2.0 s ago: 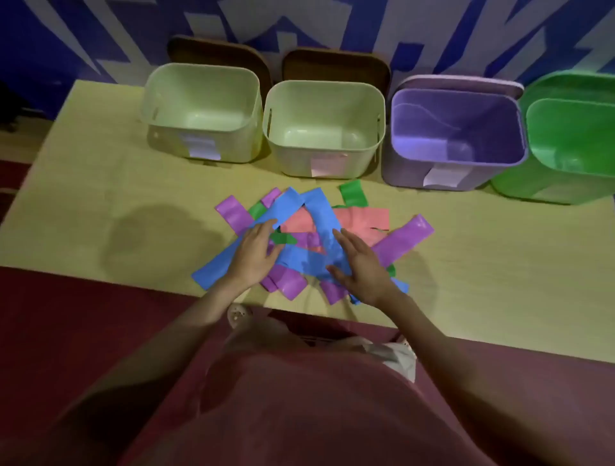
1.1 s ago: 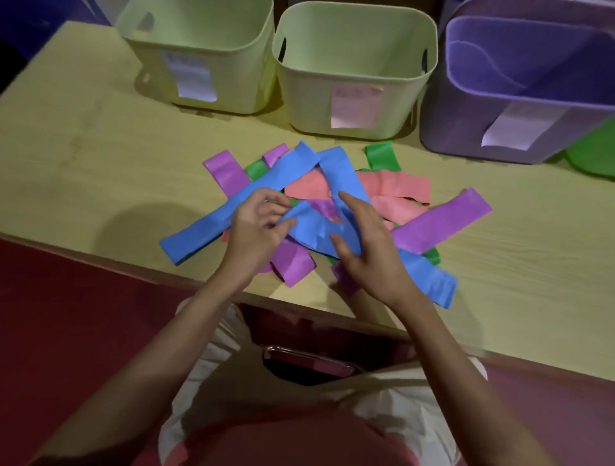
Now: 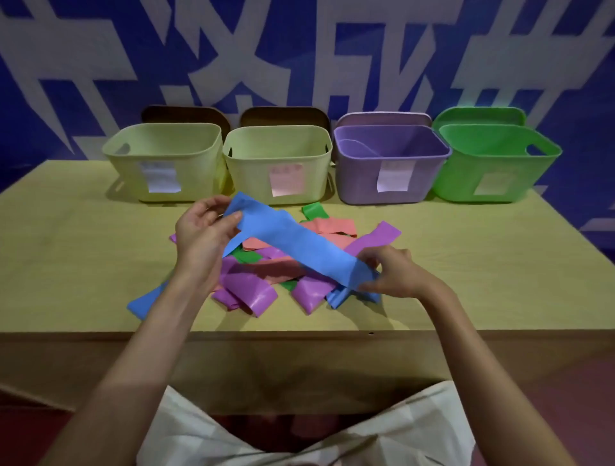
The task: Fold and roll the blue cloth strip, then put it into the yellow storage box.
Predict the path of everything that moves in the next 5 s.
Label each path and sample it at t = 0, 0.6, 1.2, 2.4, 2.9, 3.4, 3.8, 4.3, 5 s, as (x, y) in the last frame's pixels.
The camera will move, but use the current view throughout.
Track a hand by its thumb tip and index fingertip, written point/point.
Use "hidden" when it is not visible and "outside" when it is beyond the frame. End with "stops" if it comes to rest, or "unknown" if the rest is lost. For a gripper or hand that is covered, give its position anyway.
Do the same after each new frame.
blue cloth strip: (303, 244) (324, 249) (349, 268) (425, 257) stops
left hand: (240, 215)/(231, 203) (246, 249)/(244, 230) (269, 251)/(279, 244) (397, 295)/(408, 292) (410, 302)/(413, 298) (411, 309)/(409, 307) (405, 311)/(403, 310) (411, 304)/(408, 304) (408, 304)/(404, 302)
right hand: (357, 284)/(357, 267) (400, 244)/(396, 233) (436, 271)/(429, 249) (441, 232)/(433, 221) (414, 311)/(419, 305) (424, 316)/(427, 312) (424, 316)/(425, 311) (424, 310)/(425, 315) (428, 312)/(429, 305)

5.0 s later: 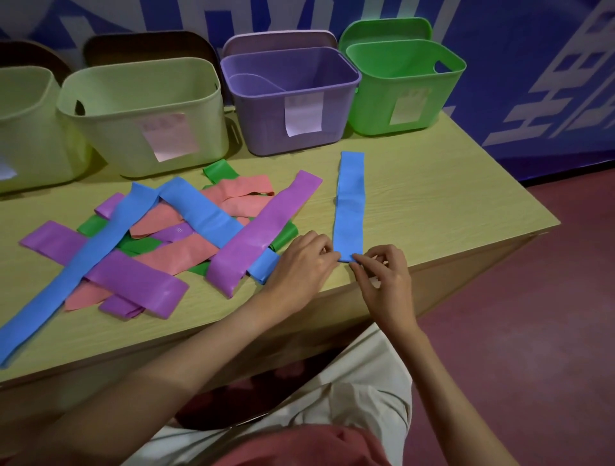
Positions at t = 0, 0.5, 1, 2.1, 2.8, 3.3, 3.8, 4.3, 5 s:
blue cloth strip: (350, 206) (350, 203) (350, 199) (312, 238) (270, 238) (245, 246) (236, 248) (232, 244) (221, 243)
left hand: (335, 259)/(331, 257) (330, 263)/(334, 242) (334, 251)/(334, 228) (292, 232)/(299, 232) (252, 229)/(260, 225) (227, 234)/(233, 226) (209, 228)/(223, 241) (202, 226)/(213, 244) (195, 224)/(206, 249)
right hand: (356, 262)/(356, 254) (355, 251)/(356, 247) (354, 250)/(354, 242) (313, 227)/(313, 212) (269, 231)/(269, 217) (239, 229)/(241, 225) (229, 230)/(227, 224) (224, 232)/(217, 199) (216, 240)/(213, 210)

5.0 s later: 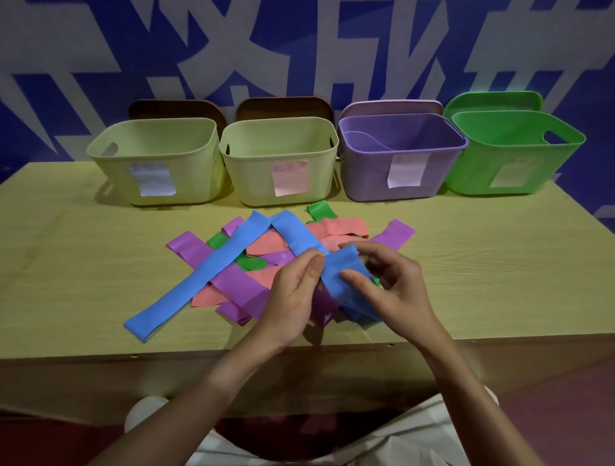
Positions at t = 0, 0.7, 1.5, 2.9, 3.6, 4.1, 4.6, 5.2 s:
blue cloth strip: (343, 276) (346, 278) (348, 280) (338, 261) (350, 267) (353, 268) (353, 277) (357, 270)
left hand: (325, 256)/(328, 279) (329, 260)/(326, 278) (333, 268)/(339, 274) (313, 248)/(321, 264) (331, 261)/(327, 289) (337, 257)/(335, 267) (335, 269)/(332, 283) (337, 259)/(332, 276)
right hand: (339, 272)/(341, 247) (339, 267)/(340, 251) (339, 268)/(344, 257) (347, 257)/(342, 251) (351, 258)/(353, 219) (349, 254)/(350, 237) (346, 265)/(348, 243) (357, 258)/(358, 253)

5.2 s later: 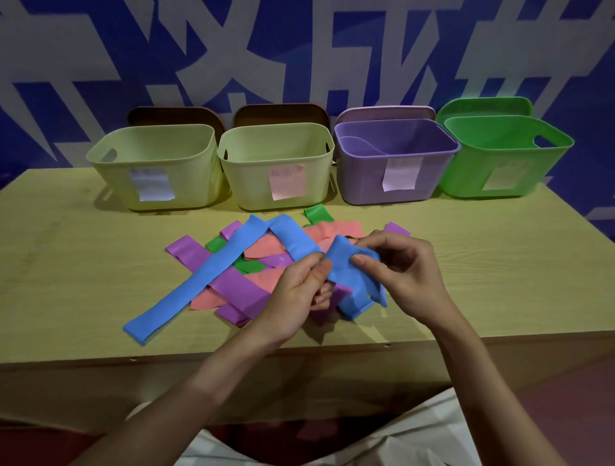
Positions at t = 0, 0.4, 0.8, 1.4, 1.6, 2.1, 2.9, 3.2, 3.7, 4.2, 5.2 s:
blue cloth strip: (352, 270) (352, 265) (355, 263) (361, 261) (362, 250) (365, 257) (366, 261) (368, 262) (355, 253) (359, 258) (345, 262)
left hand: (332, 260)/(327, 276) (330, 257)/(343, 268) (334, 257)/(332, 264) (344, 250)/(337, 266) (342, 241)/(344, 246) (343, 241)/(355, 251) (349, 252)/(359, 271) (349, 252)/(358, 251) (334, 241)/(342, 260) (342, 251)/(341, 258) (324, 253)/(331, 259)
right hand: (352, 259)/(353, 254) (349, 257)/(351, 250) (356, 253)/(356, 251) (358, 252)/(359, 217) (360, 243)/(358, 226) (363, 248)/(365, 231) (356, 251)/(356, 226) (358, 251)/(362, 234) (352, 248)/(355, 223) (351, 249)/(351, 237) (337, 256)/(337, 236)

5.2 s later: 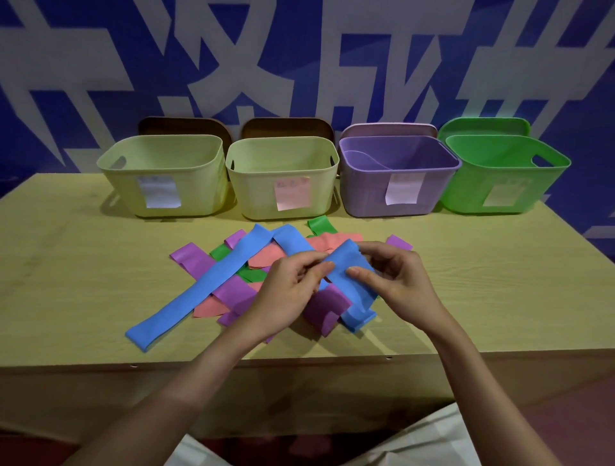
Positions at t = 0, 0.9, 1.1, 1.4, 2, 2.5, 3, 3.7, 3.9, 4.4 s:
blue cloth strip: (350, 272) (338, 262) (334, 261) (344, 261) (331, 260) (296, 254) (201, 261) (150, 225) (151, 182) (164, 133)
left hand: (329, 262)/(336, 269) (326, 265)/(327, 255) (320, 262)/(325, 253) (323, 262)/(321, 283) (320, 260)/(326, 256) (285, 254)/(295, 268) (222, 256)/(234, 263) (183, 239)/(200, 243) (175, 200)/(184, 200) (180, 151)/(170, 147)
right hand: (343, 267)/(343, 246) (337, 258)/(338, 251) (338, 261)/(337, 246) (344, 259)/(341, 235) (336, 259)/(339, 239) (303, 249)/(307, 224) (244, 265)/(238, 243) (196, 236)/(183, 217) (197, 199)/(180, 178) (204, 172)/(201, 147)

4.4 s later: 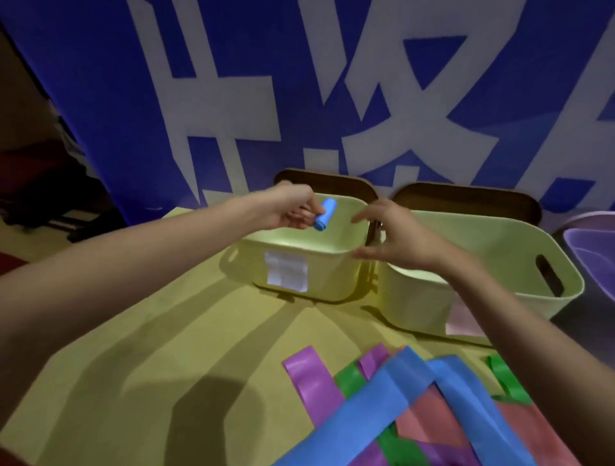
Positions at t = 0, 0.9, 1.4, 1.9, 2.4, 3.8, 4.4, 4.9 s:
blue cloth strip: (325, 214) (346, 237) (349, 231) hidden hidden hidden hidden hidden
blue cloth strip: (348, 423) (348, 423) (348, 423) (348, 423) (348, 423) outside outside outside
left hand: (322, 215)/(313, 210) (338, 246)/(340, 248) (341, 219)/(330, 224) (325, 192)/(327, 191) (262, 400)/(266, 401) outside outside outside
right hand: (351, 253)/(351, 215) (348, 235)/(353, 225) (351, 221)/(354, 198) (389, 233)/(392, 203) (416, 352)/(419, 331) outside outside outside

